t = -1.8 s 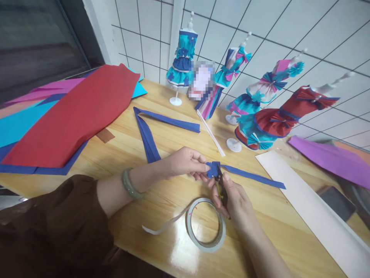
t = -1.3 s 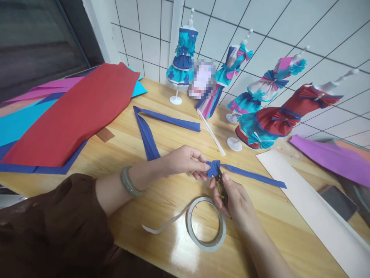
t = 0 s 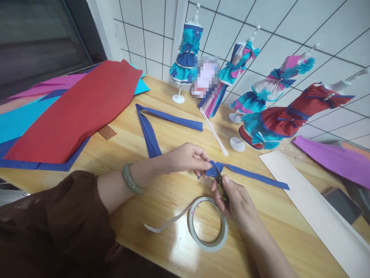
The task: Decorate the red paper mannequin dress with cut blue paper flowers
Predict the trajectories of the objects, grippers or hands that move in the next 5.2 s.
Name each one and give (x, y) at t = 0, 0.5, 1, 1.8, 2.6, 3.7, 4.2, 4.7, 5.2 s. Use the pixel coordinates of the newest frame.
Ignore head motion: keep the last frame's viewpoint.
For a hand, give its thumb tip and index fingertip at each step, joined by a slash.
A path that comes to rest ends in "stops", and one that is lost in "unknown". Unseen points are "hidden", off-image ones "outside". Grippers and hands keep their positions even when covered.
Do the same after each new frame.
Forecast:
left hand: (215, 167)/(211, 167) (215, 167)/(211, 164) (214, 165)/(214, 162) (218, 166)/(217, 161) (213, 169)/(217, 161) (215, 173)/(218, 162) (217, 176)/(219, 163) stops

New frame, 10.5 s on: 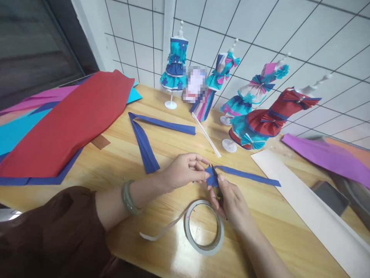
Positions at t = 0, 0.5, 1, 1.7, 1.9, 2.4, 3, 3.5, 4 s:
left hand: (212, 176)/(210, 165) (211, 176)/(210, 164) (211, 174)/(210, 162) (217, 179)/(209, 170) (219, 179)/(213, 178) (215, 175)/(210, 177) stops
right hand: (219, 175)/(208, 190) (218, 174)/(208, 190) (218, 175)/(207, 190) (224, 172)/(215, 199) (223, 172)/(214, 200) (219, 173)/(208, 197) (222, 174)/(211, 197) (221, 174)/(212, 201) (221, 175)/(209, 195)

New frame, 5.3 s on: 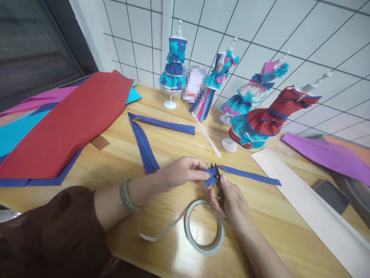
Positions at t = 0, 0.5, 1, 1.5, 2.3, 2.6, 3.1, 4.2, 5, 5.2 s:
small blue paper piece: (210, 175) (210, 175) (207, 176) (204, 176) (202, 167) (201, 170) (206, 184) (204, 172) (201, 165) (202, 165)
black thread snips: (219, 188) (219, 187) (218, 189) (217, 189) (215, 195) (235, 183) (222, 181) (220, 178) (210, 185) (211, 187)
left hand: (215, 176)/(211, 179) (213, 176)/(210, 178) (212, 176)/(207, 179) (208, 177)/(206, 177) (203, 165)/(203, 165) (203, 167)/(201, 168) (207, 187)/(205, 185) (209, 166)/(208, 172) (205, 159)/(205, 165) (204, 161)/(206, 167)
right hand: (222, 174)/(209, 192) (221, 174)/(209, 193) (220, 175)/(207, 190) (218, 176)/(205, 190) (217, 179)/(200, 193) (226, 186)/(212, 179) (206, 184)/(202, 186) (204, 177)/(205, 181) (214, 175)/(200, 185) (215, 176)/(200, 183)

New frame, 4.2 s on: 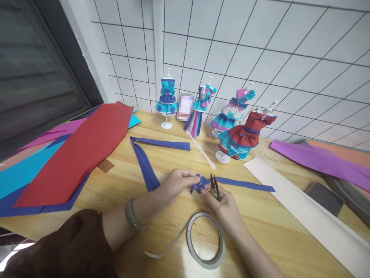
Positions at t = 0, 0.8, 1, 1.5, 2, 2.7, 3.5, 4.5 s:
small blue paper piece: (200, 185) (196, 178) (198, 178) (199, 182) stops
black thread snips: (215, 189) (206, 196) (207, 198) (207, 197) (207, 196) stops
right hand: (200, 189)/(203, 193) (208, 187)/(198, 197) stops

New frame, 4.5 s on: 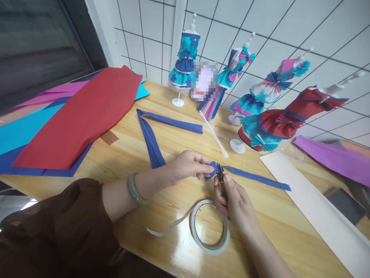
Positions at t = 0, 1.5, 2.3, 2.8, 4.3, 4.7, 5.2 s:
right hand: (224, 174)/(214, 185) (226, 175)/(215, 186) (224, 180)/(216, 191) (224, 179)/(215, 191) (224, 178)/(216, 190) (223, 180)/(216, 192) (220, 181)/(214, 194)

